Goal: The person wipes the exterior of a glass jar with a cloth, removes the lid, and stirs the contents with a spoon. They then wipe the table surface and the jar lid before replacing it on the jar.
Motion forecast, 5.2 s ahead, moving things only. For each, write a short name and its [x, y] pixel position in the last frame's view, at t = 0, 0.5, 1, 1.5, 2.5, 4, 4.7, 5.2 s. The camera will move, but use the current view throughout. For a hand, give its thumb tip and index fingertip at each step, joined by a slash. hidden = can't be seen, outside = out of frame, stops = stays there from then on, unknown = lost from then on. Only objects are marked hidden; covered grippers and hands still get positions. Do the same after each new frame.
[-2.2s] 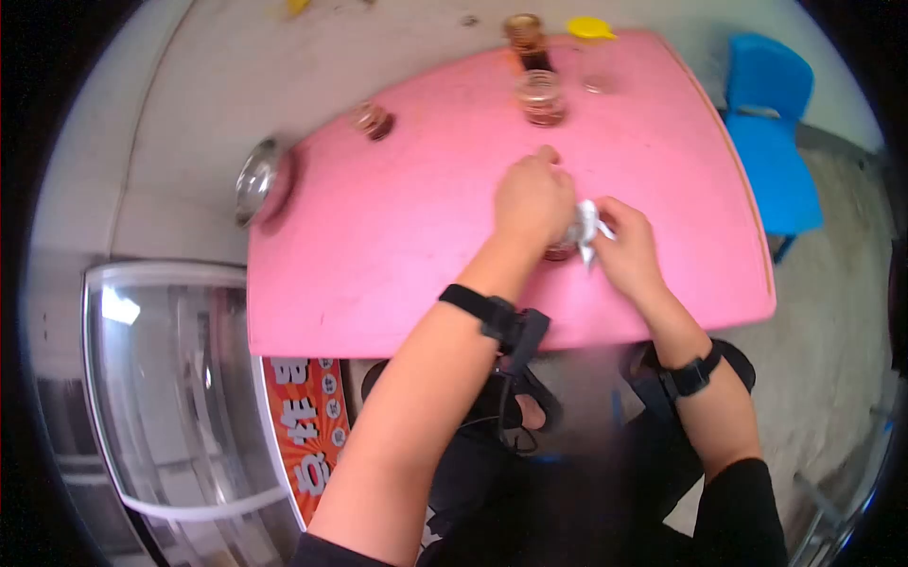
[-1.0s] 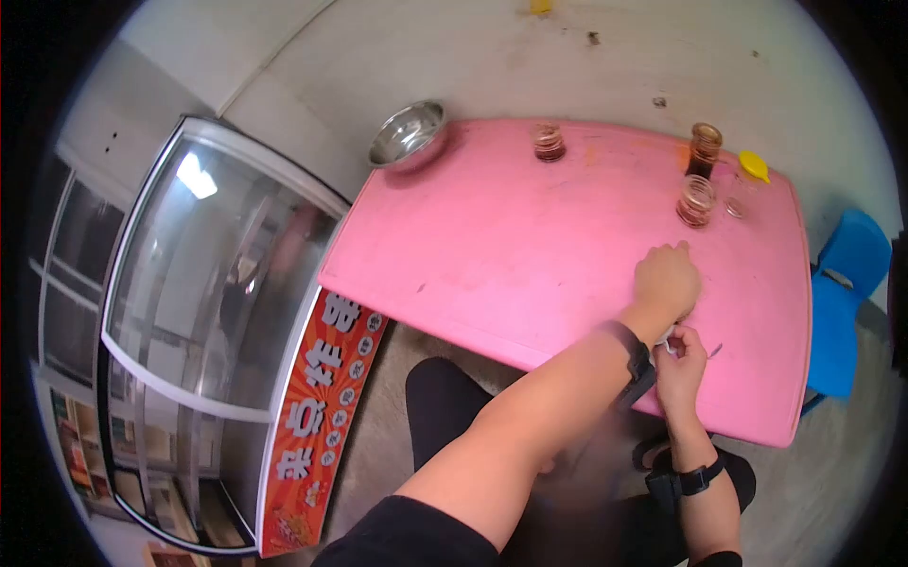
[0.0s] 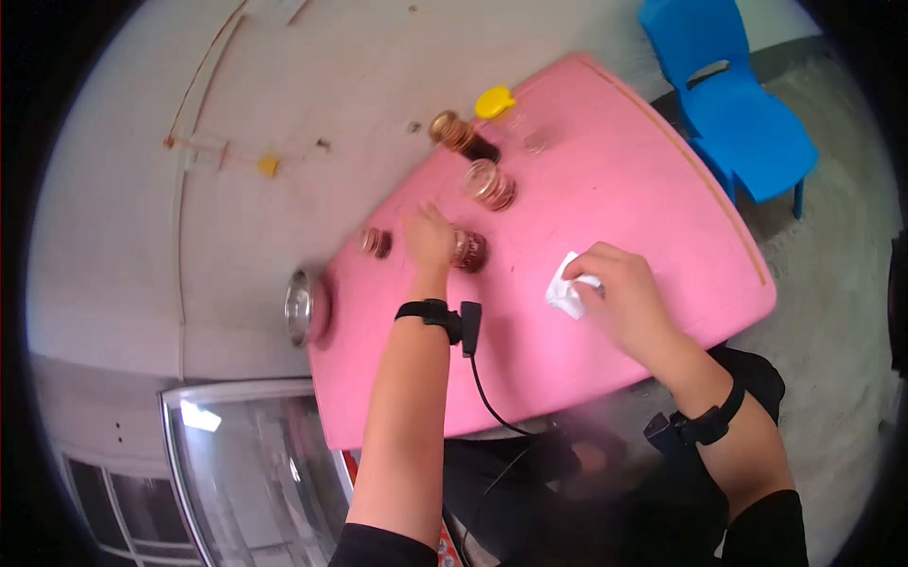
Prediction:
small glass chili jar: [467, 251] [452, 214] stops
small glass chili jar with clear lid and spoon: [375, 242] [375, 242] [376, 243] [374, 244] [525, 339] [520, 358] [429, 343] [488, 321]
white tissue cloth: [569, 286] [581, 238] [562, 251] [568, 249] [566, 293] [547, 334] [486, 303] [476, 292]
left hand: [429, 202]/[430, 210] [362, 193]/[359, 200] [370, 234]/[363, 228] [363, 236]/[359, 231] [513, 281]/[503, 270] [519, 277]/[514, 295] [415, 316]/[423, 310] [472, 353]/[472, 323]
right hand: [585, 286]/[574, 276] [600, 237]/[587, 223] [583, 248]/[567, 225] [585, 246]/[571, 227] [572, 294]/[564, 279] [542, 365]/[528, 337] [489, 309]/[491, 300] [479, 298]/[491, 294]

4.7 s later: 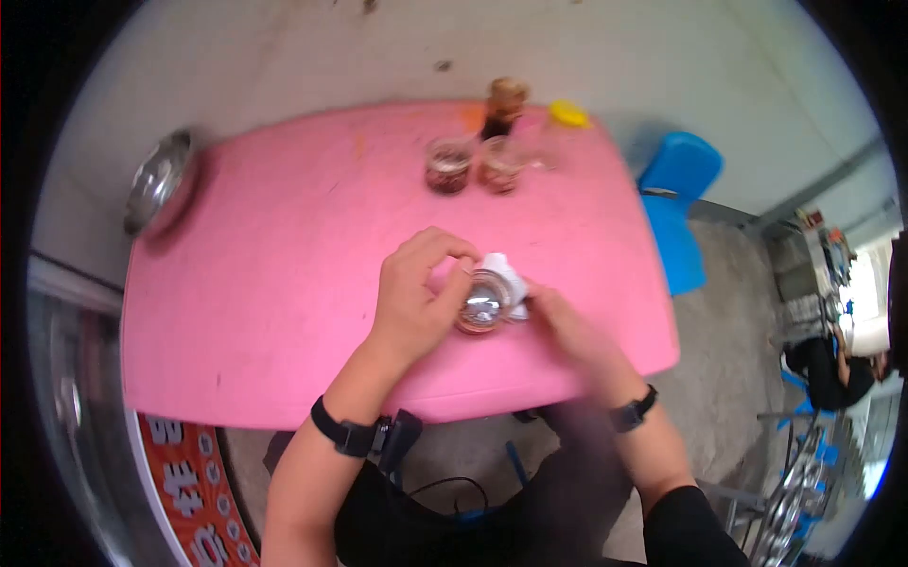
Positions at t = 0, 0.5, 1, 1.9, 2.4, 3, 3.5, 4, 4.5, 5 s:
small glass chili jar with clear lid and spoon: [482, 302] [475, 300] [473, 294] [473, 309] [469, 314] [469, 319] [474, 316] [472, 315] [465, 321] [488, 331]
white tissue cloth: [505, 279] [495, 263] [498, 270] [523, 292] [513, 299] [522, 327] [505, 301] [488, 276] [525, 296] [539, 307]
left hand: [455, 259]/[458, 257] [455, 330]/[473, 294] [467, 324]/[461, 254] [465, 329]/[470, 278] [463, 327]/[473, 287] [469, 330]/[469, 316] [474, 344]/[472, 318] [477, 337]/[472, 294] [477, 326]/[463, 266] [498, 347]/[500, 305]
right hand: [530, 287]/[491, 278] [539, 273]/[486, 272] [527, 281]/[486, 278] [567, 282]/[503, 280] [540, 278]/[490, 276] [501, 316]/[497, 293] [497, 304]/[491, 286] [497, 295]/[491, 284] [505, 292]/[501, 279] [526, 311]/[518, 297]

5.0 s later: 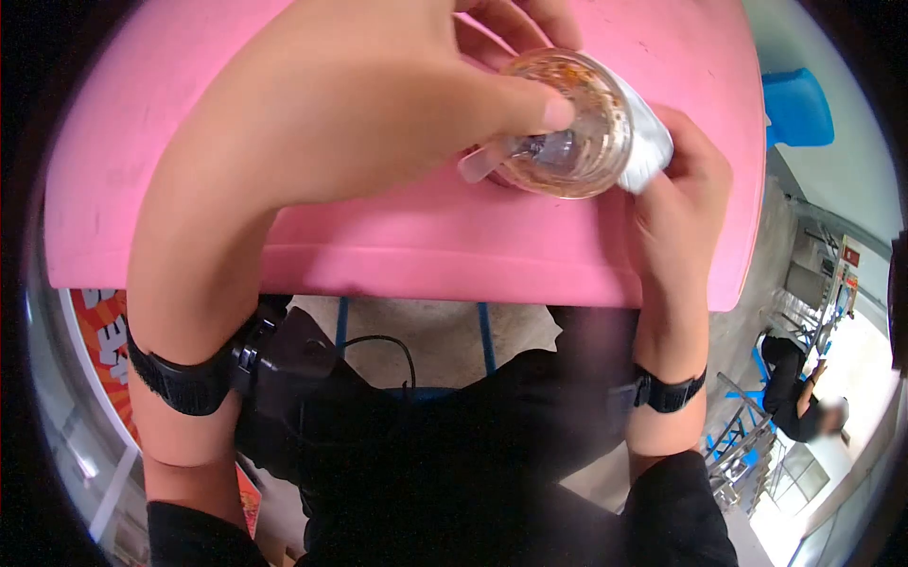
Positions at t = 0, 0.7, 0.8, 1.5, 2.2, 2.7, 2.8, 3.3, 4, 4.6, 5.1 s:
small glass chili jar with clear lid and spoon: [558, 125] [595, 127] [589, 116] [583, 96] [590, 91] [573, 94] [576, 93] [567, 96] [558, 116] [545, 114] [544, 122]
white tissue cloth: [643, 137] [634, 98] [642, 137] [659, 140] [639, 112] [631, 119] [629, 119] [631, 96] [631, 118] [630, 129] [632, 140]
left hand: [575, 189]/[605, 72] [620, 167]/[657, 23] [604, 150]/[637, 0] [578, 101]/outside [592, 125]/[614, 32] [557, 136]/[577, 5] [572, 124]/[586, 3] [593, 65]/outside [576, 106]/[557, 22] [609, 124]/outside [580, 143]/outside
right hand: [612, 132]/[604, 99] [624, 109]/[605, 84] [629, 138]/[609, 115] [633, 121]/[618, 93] [629, 101]/[602, 67] [616, 109]/[592, 82] [603, 89]/[578, 63] [613, 97]/[588, 61] [597, 100]/[581, 65] [588, 100]/[564, 65] [591, 113]/[571, 71]

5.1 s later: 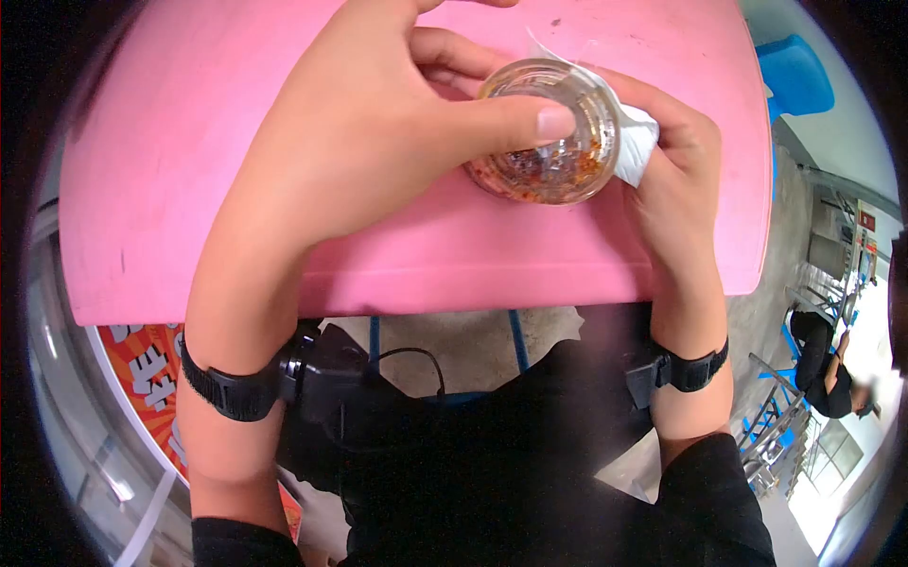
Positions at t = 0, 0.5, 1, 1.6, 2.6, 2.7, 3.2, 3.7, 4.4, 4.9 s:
small glass chili jar with clear lid and spoon: [545, 132] [544, 143] [535, 132] [550, 138] [557, 139] [566, 148] [564, 156] [570, 121] [563, 157] [560, 157]
white tissue cloth: [633, 136] [631, 132] [633, 158] [647, 162] [631, 121] [644, 140] [643, 134] [646, 120] [643, 139] [632, 110]
left hand: [581, 149]/[515, 3] [619, 104]/outside [563, 92]/[518, 52] [567, 128]/[524, 69] [590, 125]/[538, 47] [584, 116]/[530, 47] [610, 134]/[553, 53] [603, 131]/[544, 43] [585, 118]/[509, 27] [592, 99]/[500, 7]
right hand: [590, 114]/[566, 74] [609, 120]/[582, 82] [612, 151]/[592, 110] [611, 141]/[594, 98] [590, 123]/[571, 77] [605, 153]/[590, 105] [601, 134]/[589, 94] [603, 127]/[598, 82] [606, 142]/[590, 102] [596, 119]/[582, 78]

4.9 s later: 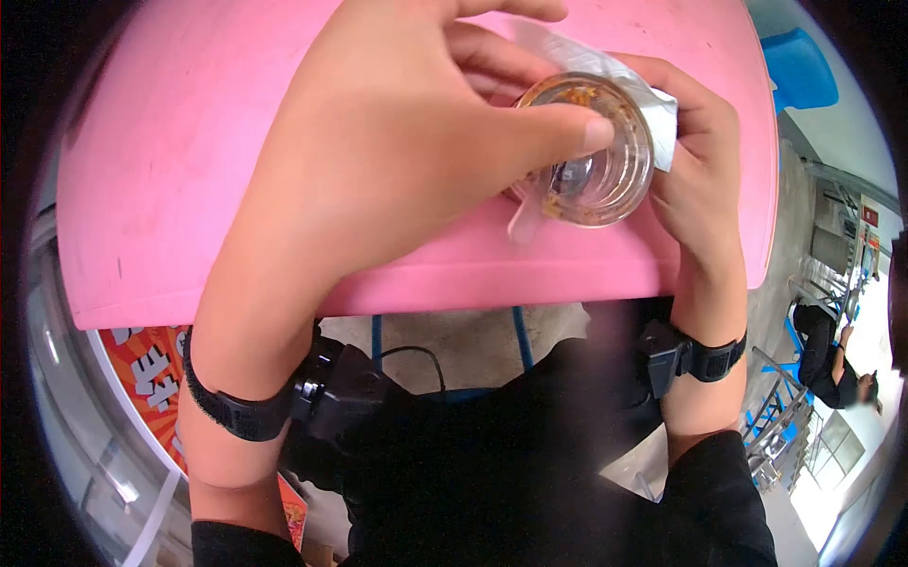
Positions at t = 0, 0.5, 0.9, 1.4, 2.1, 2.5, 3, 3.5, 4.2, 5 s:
small glass chili jar with clear lid and spoon: [580, 150] [562, 132] [572, 160] [548, 121] [541, 110] [564, 129] [573, 133] [566, 118] [556, 98] [570, 127]
white tissue cloth: [647, 102] [638, 103] [656, 164] [638, 165] [634, 150] [636, 98] [643, 100] [648, 104] [635, 91] [648, 150]
left hand: [618, 89]/outside [577, 98]/outside [630, 52]/outside [632, 87]/outside [599, 118]/outside [599, 127]/outside [627, 136]/[547, 17] unknown
right hand: [609, 110]/[594, 67] [594, 107]/[583, 65] [625, 158]/[618, 113] [621, 146]/[611, 110] [613, 140]/[601, 101] [600, 110]/[591, 68] [603, 108]/[591, 63] [611, 118]/[602, 75] [601, 94]/[593, 55] [613, 143]/[603, 107]

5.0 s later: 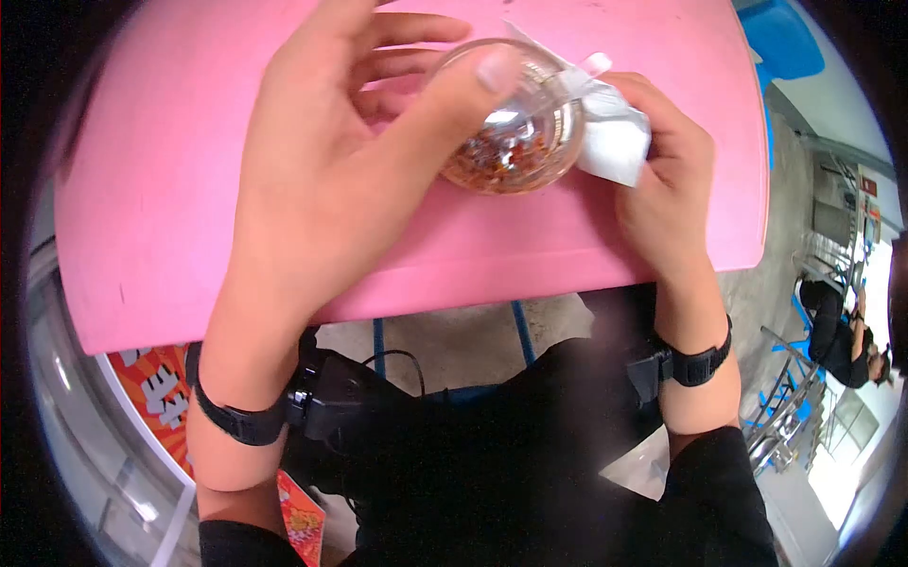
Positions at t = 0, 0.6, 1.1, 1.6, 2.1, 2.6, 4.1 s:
small glass chili jar with clear lid and spoon: [506, 118] [495, 127] [514, 132] [486, 140] [539, 166] [506, 155] [518, 152]
white tissue cloth: [613, 130] [613, 130] [611, 105] [576, 89] [592, 99] [594, 117] [591, 103]
left hand: [530, 116]/[490, 45] [519, 146]/[487, 57] [493, 130]/[481, 90] [456, 143]/[464, 96] [521, 171]/[520, 105] [501, 139]/[479, 20] [521, 174]/[512, 43]
right hand: [575, 127]/[560, 92] [572, 137]/[556, 80] [556, 114]/[544, 68] [523, 114]/[512, 66] [542, 114]/[527, 74] [540, 125]/[532, 84] [552, 116]/[538, 72]

